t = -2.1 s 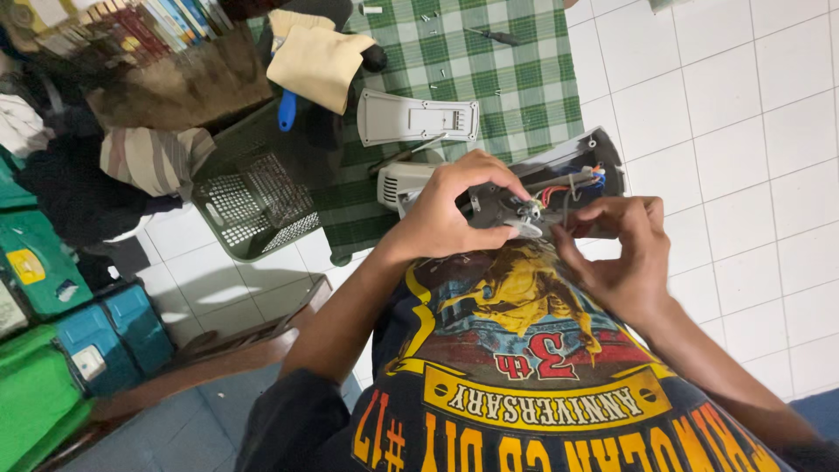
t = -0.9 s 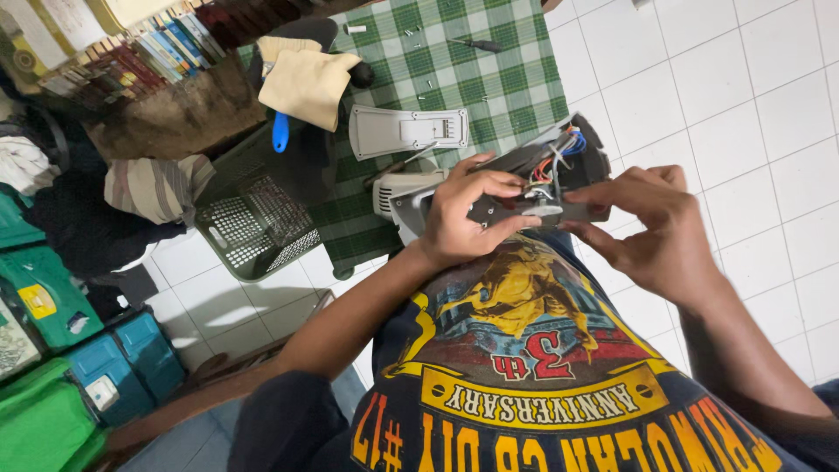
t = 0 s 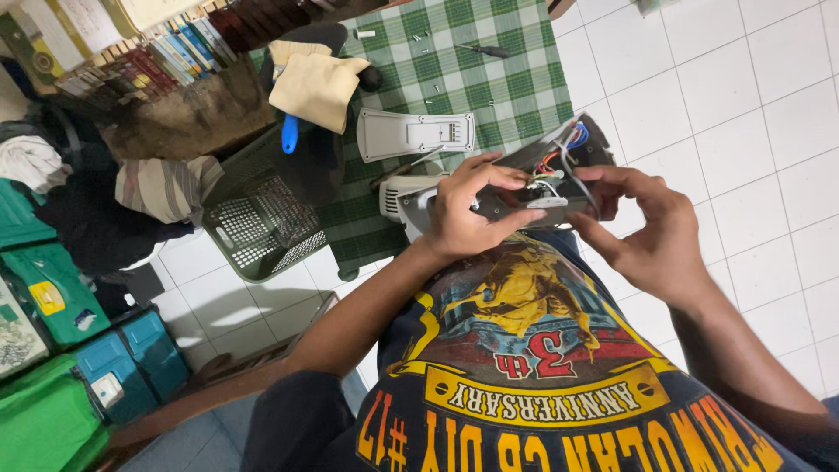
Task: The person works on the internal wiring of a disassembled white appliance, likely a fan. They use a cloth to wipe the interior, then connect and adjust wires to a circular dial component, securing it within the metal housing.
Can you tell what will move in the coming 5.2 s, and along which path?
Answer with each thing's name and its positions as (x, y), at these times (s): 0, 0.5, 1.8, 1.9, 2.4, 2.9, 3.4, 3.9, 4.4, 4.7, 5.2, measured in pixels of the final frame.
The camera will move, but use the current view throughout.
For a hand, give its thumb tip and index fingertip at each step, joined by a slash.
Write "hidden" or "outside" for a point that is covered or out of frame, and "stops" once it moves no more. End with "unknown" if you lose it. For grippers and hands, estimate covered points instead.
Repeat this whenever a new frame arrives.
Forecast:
grey plastic fan housing: (514, 186) (516, 189) (505, 202) (503, 201) (503, 205) (505, 205) (504, 205) (507, 205) (536, 184) (543, 177) (523, 200)
beige wiping cloth: (316, 88) (316, 88) (316, 88) (316, 88) (316, 88) (316, 88) (316, 88) (332, 66) (456, 173) (484, 165) (465, 155)
left hand: (535, 215)/(514, 188) (531, 220)/(522, 182) (523, 217)/(532, 175) (524, 213)/(533, 167) (526, 215)/(517, 162) (350, 94)/(339, 79) (309, 122)/(279, 124) (317, 79)/(316, 72) (540, 229)/(542, 201) (537, 225)/(541, 193) (463, 161)/(456, 140)
right hand: (571, 222)/(581, 173) (576, 210)/(581, 184) (550, 224)/(555, 188) (545, 220)/(552, 185) (545, 220)/(543, 175) (554, 222)/(545, 185) (552, 222)/(542, 188) (558, 223)/(545, 190) (564, 222)/(555, 188) stops

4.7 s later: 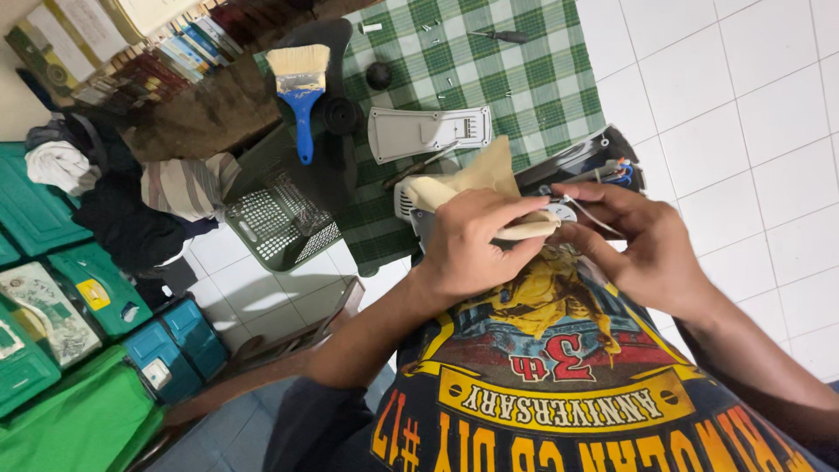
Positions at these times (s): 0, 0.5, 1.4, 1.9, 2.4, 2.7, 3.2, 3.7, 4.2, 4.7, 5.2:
grey plastic fan housing: (548, 181) (528, 205) (521, 199) (523, 199) (527, 200) (530, 195) (534, 191) (524, 197) (522, 198) (533, 179) (542, 174)
round white dial switch with wires: (560, 214) (554, 219) (557, 209) (561, 208) (567, 208) (569, 205) (574, 201) (560, 206) (553, 210) (577, 193) (590, 183)
beige wiping cloth: (478, 180) (459, 171) (339, 269) (333, 247) (332, 288) (345, 273) (308, 284) (268, 241) (307, 245) (338, 288) (309, 273)
left hand: (541, 234)/(544, 201) (461, 169)/(453, 149) (350, 254)/(349, 247) (358, 256)/(361, 254) (360, 289)/(355, 297) (368, 269)/(360, 267) (323, 294)/(306, 293) (379, 245)/(372, 240) (398, 273)/(394, 265) (368, 286)/(365, 284) (309, 253)/(305, 252)
right hand: (566, 233)/(560, 190) (570, 231)/(562, 192) (571, 216)/(567, 185) (573, 217)/(571, 184) (577, 216)/(574, 186) (583, 215)/(578, 179) (585, 208)/(580, 181) (576, 218)/(571, 185) (570, 218)/(560, 185) (597, 200)/(586, 169) (612, 193)/(603, 159)

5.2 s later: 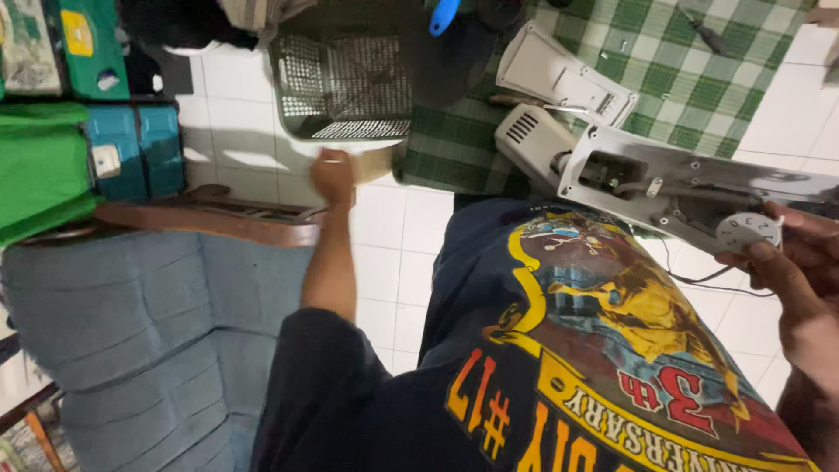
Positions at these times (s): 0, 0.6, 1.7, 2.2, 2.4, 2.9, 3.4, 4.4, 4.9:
round white dial switch with wires: (747, 233) (749, 238) (764, 236) (763, 225) (783, 235) (749, 235) (750, 234) (741, 225) (747, 232)
beige wiping cloth: (371, 164) (405, 109) (608, 349) (620, 333) (613, 335) (452, 128) (366, 94) (563, 337) (665, 225)
left hand: (356, 138)/(353, 135) (418, 161)/(411, 165) (519, 398)/(523, 390) (560, 451)/(575, 460) (548, 427)/(560, 435) (464, 179)/(441, 164) (384, 121)/(368, 126) (561, 420)/(578, 423) (536, 291)/(549, 283)
right hand: (768, 255)/(780, 218) (768, 256)/(780, 232) (785, 254)/(783, 224) (778, 266)/(786, 218) (784, 259)/(791, 235) (760, 252)/(771, 239) (763, 252)/(779, 231) (750, 233)/(772, 214) (746, 251)/(761, 227)

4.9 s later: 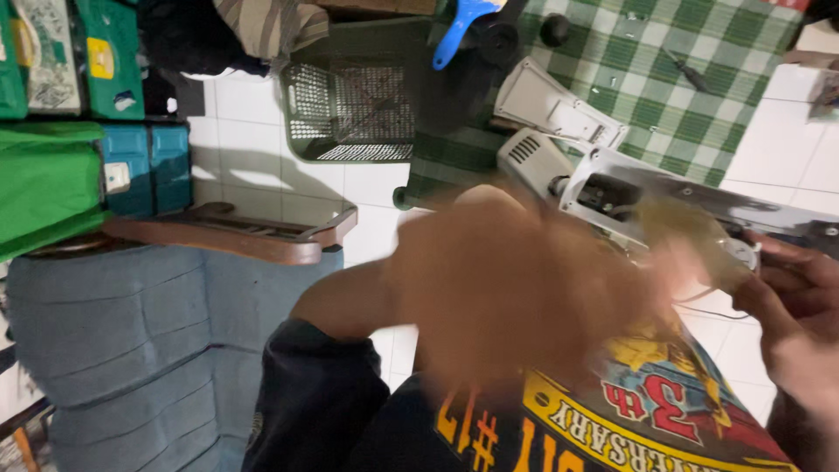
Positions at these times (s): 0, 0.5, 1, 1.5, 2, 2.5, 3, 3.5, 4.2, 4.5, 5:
grey plastic fan housing: (688, 212) (695, 231) (702, 214) (698, 223) (700, 219) (715, 219) (712, 222) (694, 221) (714, 216) (716, 213) (718, 190)
round white dial switch with wires: (741, 256) (723, 270) (722, 260) (703, 264) (698, 263) (696, 270) (706, 273) (702, 279) (697, 260) (702, 261) (730, 235)
beige wiping cloth: (682, 243) (535, 136) (524, 142) stops
left hand: (567, 297)/(585, 290) (526, 116)/(532, 96) (722, 259)/(711, 253) (691, 271)/(730, 228) (675, 265)/(702, 238) (664, 272)/(691, 245) (673, 272)/(694, 247) (676, 283)/(697, 258) (686, 261)/(717, 224) (683, 262)/(717, 231) (719, 242)/(740, 206)
right hand: (740, 273)/(754, 251) (735, 288)/(748, 254) (727, 279)/(739, 246) (706, 283)/(727, 250) (696, 287)/(753, 269) (699, 290)/(751, 276) (719, 295)/(779, 265) (740, 289)/(748, 284) outside (802, 259)/(820, 213) (780, 238)/(806, 201)

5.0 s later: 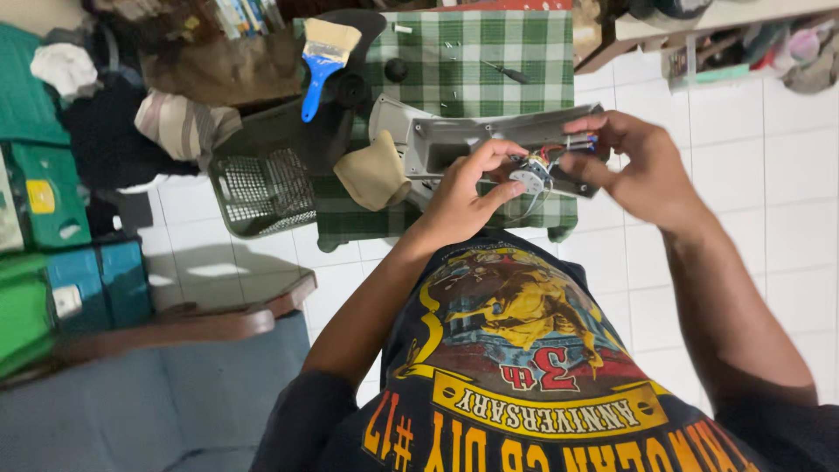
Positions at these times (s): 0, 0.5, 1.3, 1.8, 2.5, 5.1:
grey plastic fan housing: (505, 148) (513, 159) (514, 162) (507, 165) (510, 180) (483, 178)
round white dial switch with wires: (528, 178) (529, 175) (529, 180) (541, 196) (549, 188) (548, 178)
grey power cord: hidden hidden hidden hidden (470, 158) (331, 138)
left hand: (524, 187)/(523, 153) (527, 178)/(529, 145) (526, 179)/(535, 148) (535, 196)/(501, 117) (478, 176)/(474, 153) (246, 102)/(232, 104)
right hand: (566, 166)/(570, 132) (593, 181)/(618, 105) (762, 82)/(788, 45) (547, 216)/(522, 181) (549, 204)/(539, 174) (540, 199)/(540, 157)

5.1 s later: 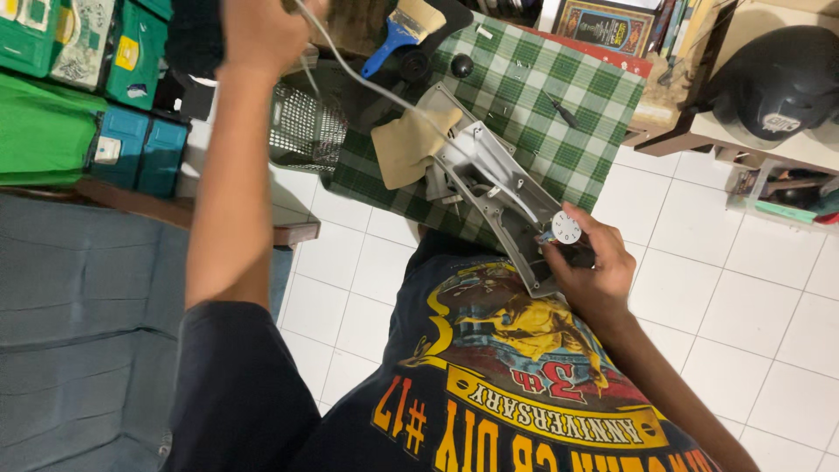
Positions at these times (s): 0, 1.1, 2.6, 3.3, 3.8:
round white dial switch with wires: (565, 227) (566, 231) (535, 209) stops
grey power cord: (387, 94) (438, 117) stops
left hand: (324, 19)/(310, 15) (488, 185)/(480, 159) (520, 231)/(524, 207) (530, 238)/(524, 212) (532, 235)/(525, 210)
right hand: (548, 242)/(568, 205) (546, 246)/(568, 210) (545, 245)/(547, 194) (537, 278)/(548, 205) (549, 270)/(553, 229)

